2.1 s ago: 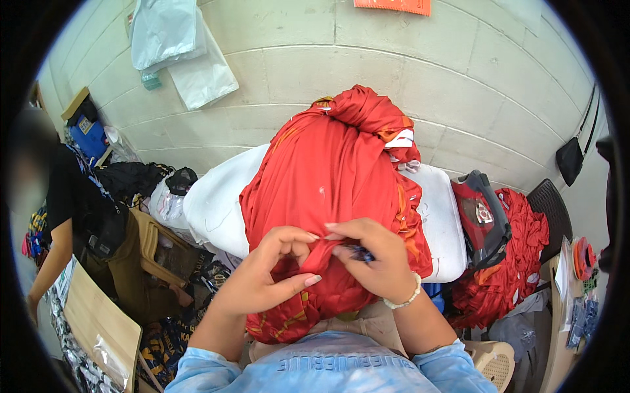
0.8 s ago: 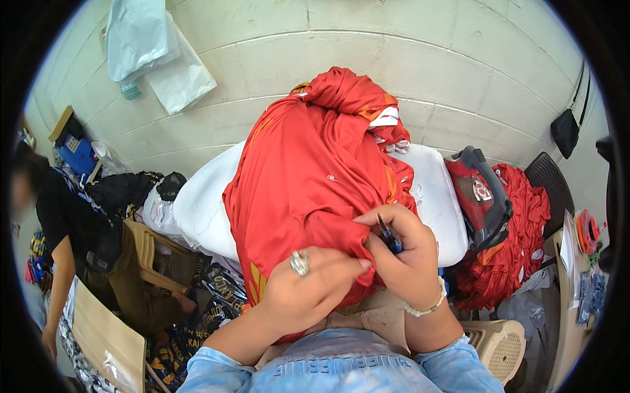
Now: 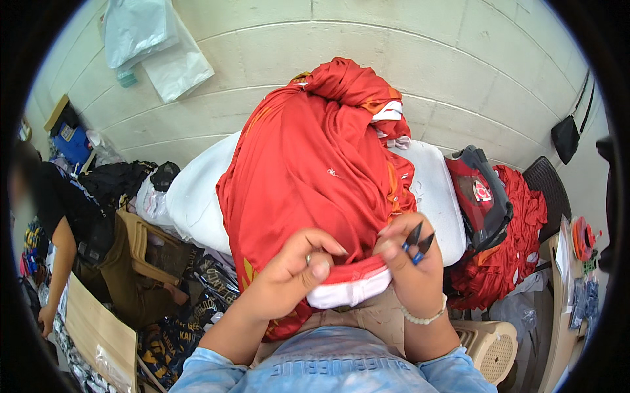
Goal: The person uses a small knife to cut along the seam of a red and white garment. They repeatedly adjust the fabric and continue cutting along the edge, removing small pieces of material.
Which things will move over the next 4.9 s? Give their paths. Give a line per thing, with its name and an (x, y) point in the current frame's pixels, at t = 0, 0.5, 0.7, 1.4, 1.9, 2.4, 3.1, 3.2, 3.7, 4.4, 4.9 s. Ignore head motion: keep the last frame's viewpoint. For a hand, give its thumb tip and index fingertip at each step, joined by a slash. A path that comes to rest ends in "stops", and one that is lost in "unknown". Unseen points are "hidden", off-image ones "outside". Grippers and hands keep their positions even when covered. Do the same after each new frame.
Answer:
red and white garment: (313, 201) (308, 200) (309, 199) (311, 199) (311, 201) (301, 212) (315, 169) stops
blue-handled thread snips: (417, 247) (383, 279) (399, 260) (392, 262) (414, 236) (419, 235) (408, 229) (404, 229) (420, 233) (402, 222) (403, 222)
left hand: (328, 267)/(337, 254) (328, 245)/(341, 238) (327, 248)/(346, 233) (314, 247)/(333, 237) (327, 272)/(340, 280) (184, 178)/(192, 153) (382, 198)/(380, 150) (377, 200)/(376, 153) (376, 199)/(367, 147) (371, 205)/(353, 143) (370, 207)/(353, 144)
right hand: (382, 247)/(380, 236) (351, 288)/(367, 261) (377, 255)/(383, 246) (363, 266)/(373, 260) (399, 242)/(392, 246) (394, 225)/(387, 221) (410, 228)/(415, 216) (410, 227)/(412, 220) (402, 244)/(420, 212) (390, 228)/(412, 210) (392, 228)/(414, 212)

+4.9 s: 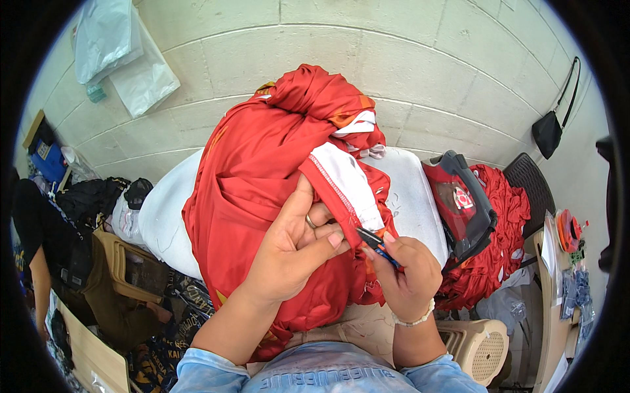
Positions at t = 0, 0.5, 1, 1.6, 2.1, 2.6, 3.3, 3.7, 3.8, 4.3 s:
blue-handled thread snips: (379, 248) (379, 251) (383, 252) (380, 251) (381, 261) (379, 253) (376, 256) (377, 252) (377, 251) (383, 258)
right hand: (367, 253)/(390, 238) (366, 257)/(390, 240) (368, 258)/(391, 240) (358, 264)/(385, 241) (363, 267)/(393, 246) (364, 256)/(388, 242) (361, 258)/(388, 242) (363, 254)/(387, 241) (364, 253)/(387, 241) (366, 260)/(396, 244)

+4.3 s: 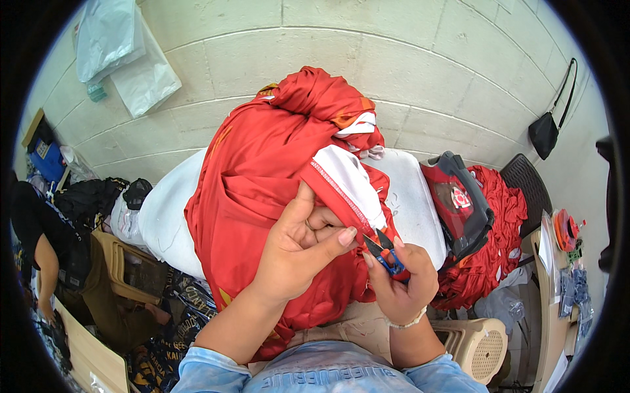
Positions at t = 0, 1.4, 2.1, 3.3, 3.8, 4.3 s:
right hand: (368, 257)/(397, 240) (378, 258)/(396, 242) (362, 265)/(386, 247) (359, 264)/(381, 244) stops

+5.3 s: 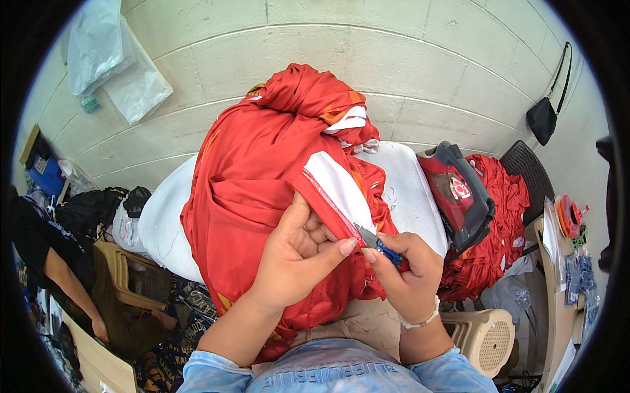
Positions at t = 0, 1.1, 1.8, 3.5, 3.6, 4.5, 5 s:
blue-handled thread snips: (380, 247) (379, 252) (373, 252) (374, 259) (374, 259) (378, 248) (391, 253)
left hand: (349, 244)/(324, 174) (344, 236)/(332, 181) (342, 236)/(331, 182) (345, 243)/(344, 197) (344, 244)/(344, 199) (346, 242)/(346, 194) (333, 228)/(328, 184)
right hand: (366, 258)/(380, 242) (359, 264)/(386, 242) (353, 266)/(379, 242) (356, 270)/(382, 250) (355, 270)/(381, 250) (359, 258)/(381, 245) (368, 261)/(383, 244)

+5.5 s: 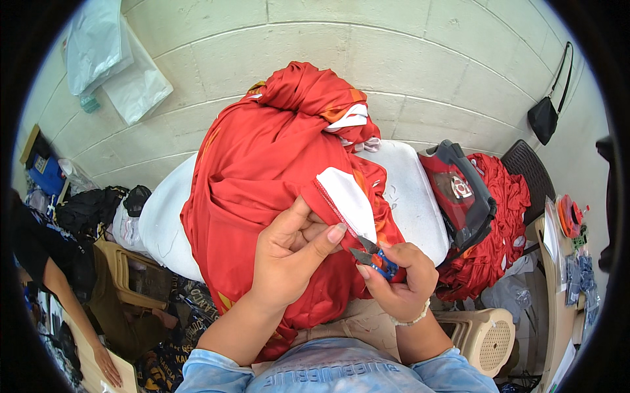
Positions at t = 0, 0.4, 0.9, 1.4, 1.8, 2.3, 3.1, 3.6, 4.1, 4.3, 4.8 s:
blue-handled thread snips: (377, 259) (378, 258) (377, 257) (375, 255) (372, 248) (375, 248) (384, 253) (375, 257) (371, 251) (375, 248) (388, 252)
left hand: (338, 232)/(335, 186) (337, 234)/(335, 188) (336, 233)/(332, 186) (337, 237)/(334, 189) (338, 237)/(338, 190) (342, 238)/(339, 189) (338, 233)/(331, 186) (340, 237)/(334, 187) (339, 240)/(335, 189) (341, 239)/(336, 189) (343, 237)/(324, 178)
right hand: (356, 272)/(385, 252) (357, 268)/(385, 249) (362, 264)/(387, 250) (353, 264)/(382, 244) (353, 259)/(378, 239) (357, 256)/(381, 241) (368, 261)/(384, 248) (357, 269)/(382, 248) (353, 260)/(378, 241) (356, 257)/(380, 242) (357, 257)/(372, 249)

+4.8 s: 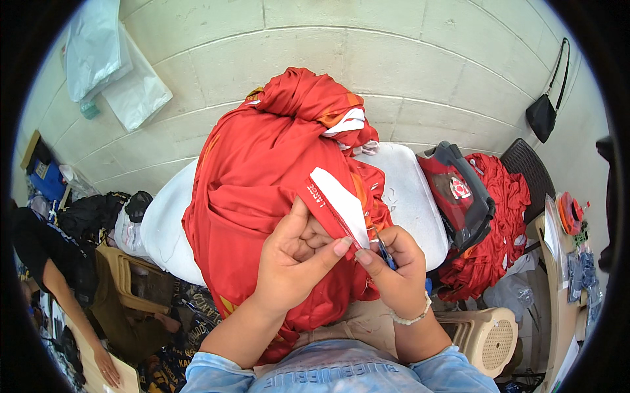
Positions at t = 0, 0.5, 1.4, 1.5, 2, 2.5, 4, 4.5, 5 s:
red and white garment: (281, 202) (280, 203) (280, 203) (279, 203) (284, 208) (288, 210) (279, 215) stops
blue-handled thread snips: (386, 253) (373, 253) (376, 249) (378, 240) (380, 262) (377, 274) (384, 270) (381, 271) (374, 277)
left hand: (341, 240)/(322, 182) (337, 237)/(329, 188) (340, 242)/(328, 188) (343, 243)/(325, 185) (343, 253)/(330, 196) (347, 267)/(332, 207) (340, 257)/(340, 213) (340, 264)/(338, 216) (338, 269)/(336, 222)
right hand: (356, 259)/(371, 251) (356, 267)/(382, 246) (355, 263)/(380, 241) (354, 269)/(378, 238) (362, 279)/(379, 257) (359, 289)/(388, 267) (374, 287)/(388, 262) (363, 289)/(388, 261) (356, 292)/(381, 268)

